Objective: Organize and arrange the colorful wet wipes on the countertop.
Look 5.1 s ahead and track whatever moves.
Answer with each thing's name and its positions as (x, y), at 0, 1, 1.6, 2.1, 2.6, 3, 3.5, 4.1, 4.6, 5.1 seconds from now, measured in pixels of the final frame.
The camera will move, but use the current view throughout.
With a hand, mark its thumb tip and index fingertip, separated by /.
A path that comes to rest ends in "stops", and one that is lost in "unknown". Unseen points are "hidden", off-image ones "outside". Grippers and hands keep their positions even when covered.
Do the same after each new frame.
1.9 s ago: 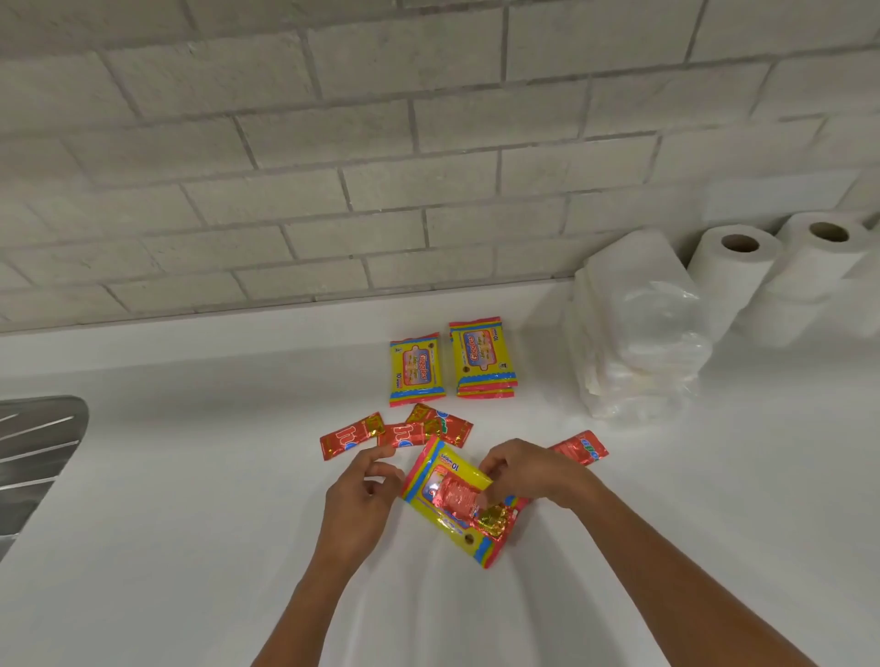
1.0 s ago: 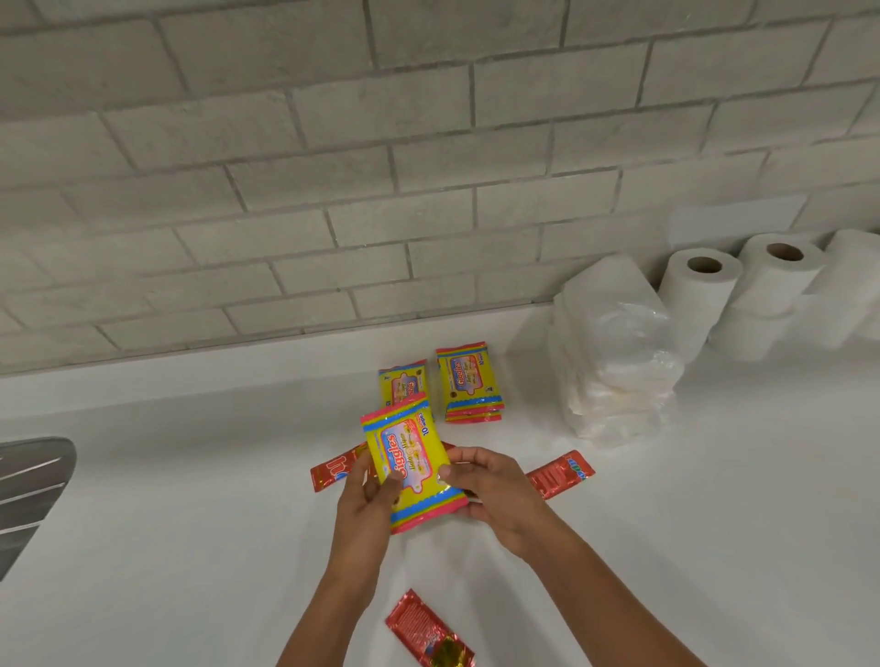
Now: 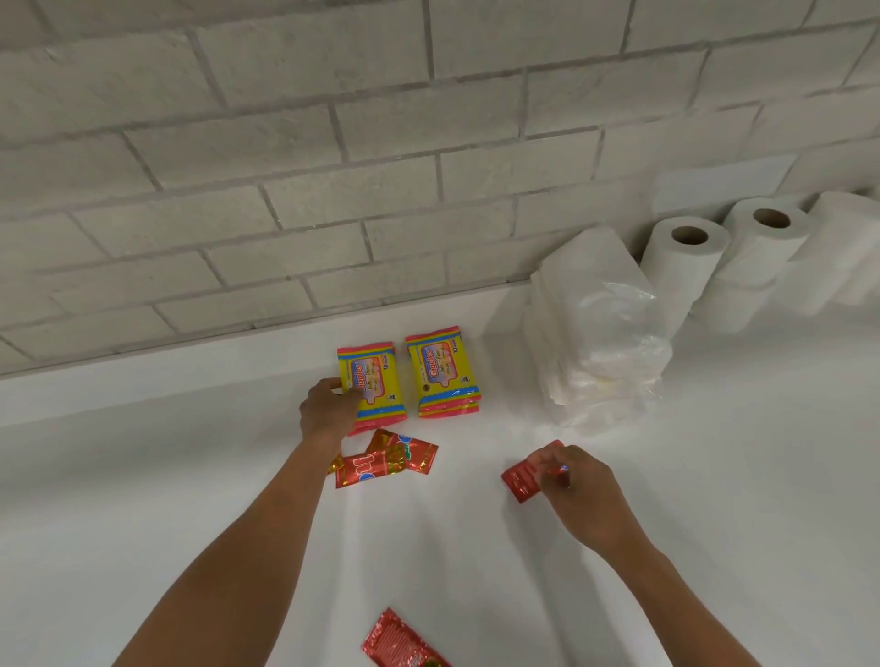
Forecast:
red and gold sachet: (536, 470) (529, 493) (474, 510) (429, 536) (257, 435) (223, 410) (237, 404) stops
red and gold sachet: (403, 649) (403, 649) (403, 649) (403, 649) (403, 649) (403, 649) (403, 649) (406, 666) (387, 646) (306, 543)
left hand: (359, 383)/(346, 381) (337, 450)/(328, 435) (383, 508)/(392, 496) (420, 526)/(400, 496) (240, 447)/(242, 415) (205, 416)/(213, 394) (216, 416)/(223, 403) (225, 442)/(224, 416) (233, 484)/(229, 453) (244, 507)/(257, 494)
right hand: (547, 476)/(527, 467) (530, 489)/(525, 482) (482, 521)/(480, 509) (448, 540)/(437, 525) (380, 518)/(369, 507) (363, 504)/(359, 488) (373, 533)/(369, 516) (386, 631)/(396, 586) (381, 664)/(379, 645) (303, 544)/(302, 527)

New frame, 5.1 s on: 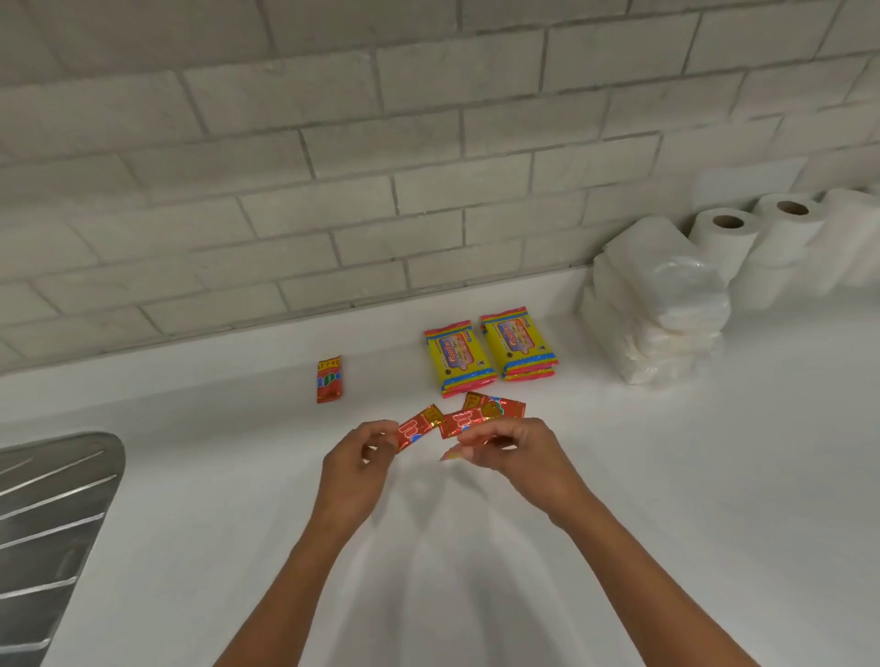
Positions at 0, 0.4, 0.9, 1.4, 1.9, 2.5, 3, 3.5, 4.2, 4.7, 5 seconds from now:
red and gold sachet: (465, 448) (431, 446) (354, 416) (336, 383) (347, 373) stops
red and gold sachet: (417, 428) (417, 428) (417, 428) (417, 428) (417, 428) (417, 428) (417, 422) (410, 427) (415, 434) (393, 430) (349, 418)
left hand: (389, 436)/(398, 426) (405, 429)/(420, 420) (355, 420)/(341, 386) (335, 381)/(327, 364) (349, 372)/(335, 362) (344, 375)/(329, 368) (420, 413)/(408, 397) (413, 431)/(404, 411) (421, 428)/(414, 409) (394, 427)/(385, 410) (342, 435)/(331, 421)
right hand: (461, 450)/(459, 437) (430, 459)/(419, 437) (443, 460)/(437, 438) (452, 451)/(449, 437) (468, 452)/(465, 439) (469, 451)/(465, 437) (472, 439)/(466, 429) (471, 444)/(464, 434) (426, 416)/(421, 414) (405, 410)/(400, 408) (363, 395)/(361, 393)

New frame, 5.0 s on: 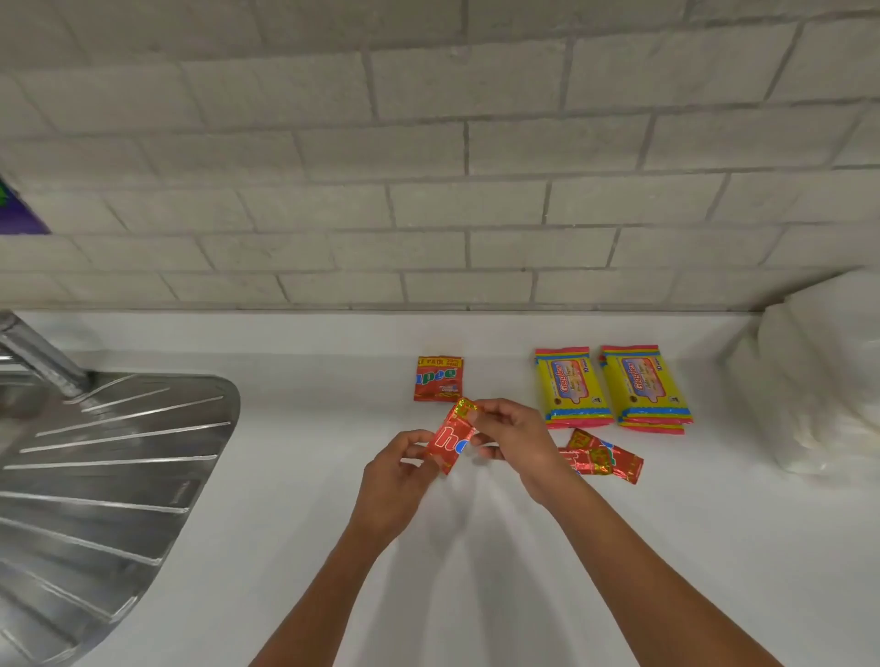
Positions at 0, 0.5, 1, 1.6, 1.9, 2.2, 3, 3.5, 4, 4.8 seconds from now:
red and gold sachet: (452, 435) (412, 373) (404, 379) (403, 376) (398, 381) stops
red and gold sachet: (583, 461) (583, 461) (583, 461) (583, 461) (583, 461) (583, 461) (583, 461) (583, 461) (599, 461) (543, 433)
red and gold sachet: (608, 457) (608, 457) (608, 457) (608, 457) (608, 457) (608, 457) (608, 457) (608, 457) (601, 454) (589, 450)
left hand: (443, 451)/(431, 432) (374, 477)/(376, 463) (361, 486)/(367, 476) (362, 490)/(368, 480) (361, 485)/(369, 476) (364, 488)/(370, 478) (375, 482)/(382, 476) (490, 467)/(494, 453) (572, 464)/(565, 429) (524, 439)/(524, 430)
right hand: (470, 414)/(468, 409) (427, 349)/(420, 348) (408, 347)/(405, 352) (411, 351)/(415, 356) (415, 348)/(416, 352) (403, 378)/(403, 374) (397, 415)/(391, 391) (546, 448)/(533, 432) (646, 488)/(638, 460) (613, 461)/(621, 444)

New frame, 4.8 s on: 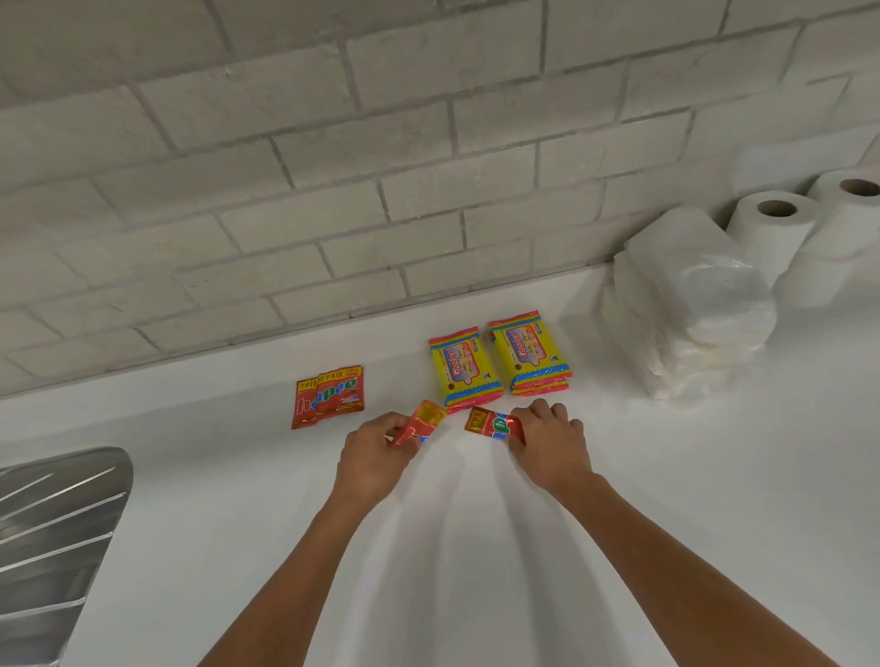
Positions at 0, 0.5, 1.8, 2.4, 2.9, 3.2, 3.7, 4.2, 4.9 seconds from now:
red and gold sachet: (418, 426) (373, 387) (361, 380) stops
red and gold sachet: (496, 425) (501, 431) (452, 395) (391, 382) stops
left hand: (416, 433)/(417, 425) (373, 390)/(375, 399) (406, 389)/(415, 389) (387, 378)/(390, 385) (391, 374)/(384, 364) (397, 376)/(380, 367) (386, 370)/(383, 370) (337, 428)/(313, 402) (339, 431)/(319, 402)
right hand: (509, 432)/(517, 413) (507, 444)/(522, 417) (448, 410)/(454, 399) (435, 451)/(441, 439) (482, 463)/(480, 459) (477, 458)/(476, 453) (444, 431)/(441, 428) (373, 412)/(382, 387) (369, 418)/(376, 384)

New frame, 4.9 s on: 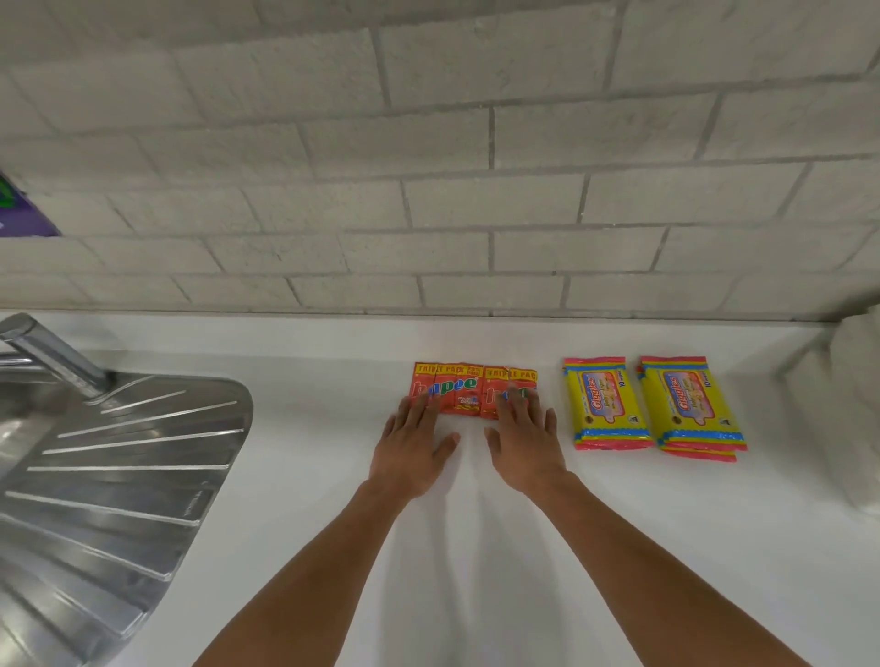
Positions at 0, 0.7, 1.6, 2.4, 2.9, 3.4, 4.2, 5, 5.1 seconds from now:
red and gold sachet: (445, 386) (439, 386) (402, 387) (380, 381) stops
red and gold sachet: (467, 389) (460, 389) (423, 389) (405, 383) stops
red and gold sachet: (422, 384) (416, 384) (380, 385) (355, 379) stops
red and gold sachet: (494, 391) (483, 391) (440, 387) (418, 379) stops
red and gold sachet: (521, 386) (512, 388) (464, 388) (432, 378) stops
left hand: (456, 433)/(437, 395) (472, 438)/(461, 399) (433, 433)/(423, 392) (398, 428)/(383, 388) (400, 425)/(384, 385) (403, 419)/(386, 384) (399, 422)/(385, 386) (400, 425)/(388, 385) (404, 424)/(393, 384)
right hand: (488, 427)/(499, 392) (487, 421)/(494, 401) (439, 426)/(440, 392) (421, 420)/(424, 392) (418, 416)/(420, 385) (417, 418)/(416, 387) (418, 416)/(416, 388) (432, 412)/(442, 390) (435, 414)/(440, 389)

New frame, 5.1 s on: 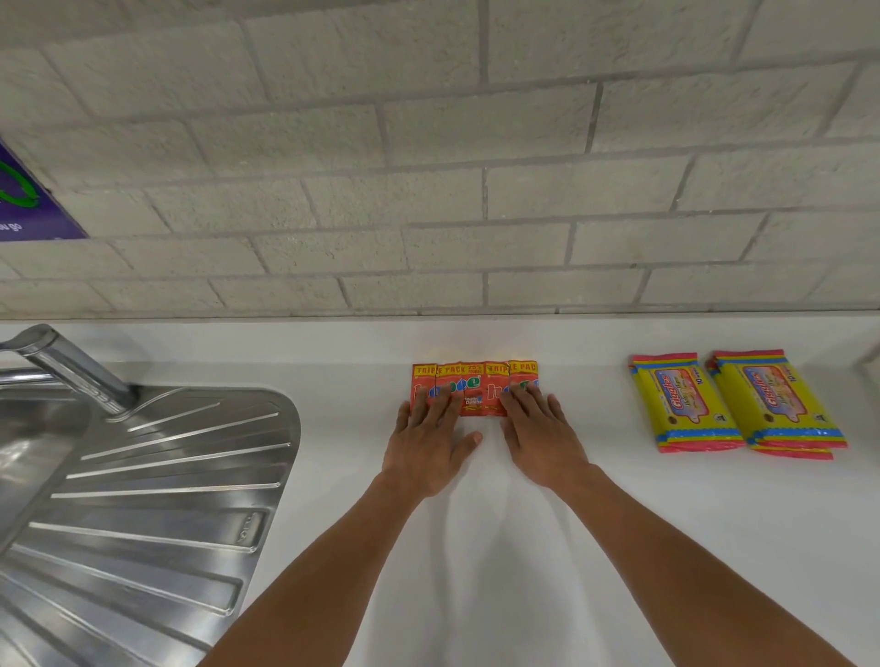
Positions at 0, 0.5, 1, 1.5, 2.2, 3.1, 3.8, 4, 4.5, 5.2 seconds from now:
left hand: (476, 432)/(457, 389) (502, 444)/(489, 404) (470, 435)/(453, 392) (459, 434)/(434, 391) (451, 432)/(427, 394) (450, 431)/(427, 393) (449, 432)/(428, 394) (449, 432)/(428, 394) (454, 435)/(440, 397) (454, 434)/(439, 397)
right hand: (505, 420)/(505, 393) (520, 419)/(515, 392) (518, 424)/(514, 399) (510, 425)/(505, 394) (463, 437)/(454, 407) (464, 438)/(457, 410) (466, 438)/(459, 411) (465, 438)/(459, 410) (482, 443)/(478, 411) (479, 432)/(474, 401)

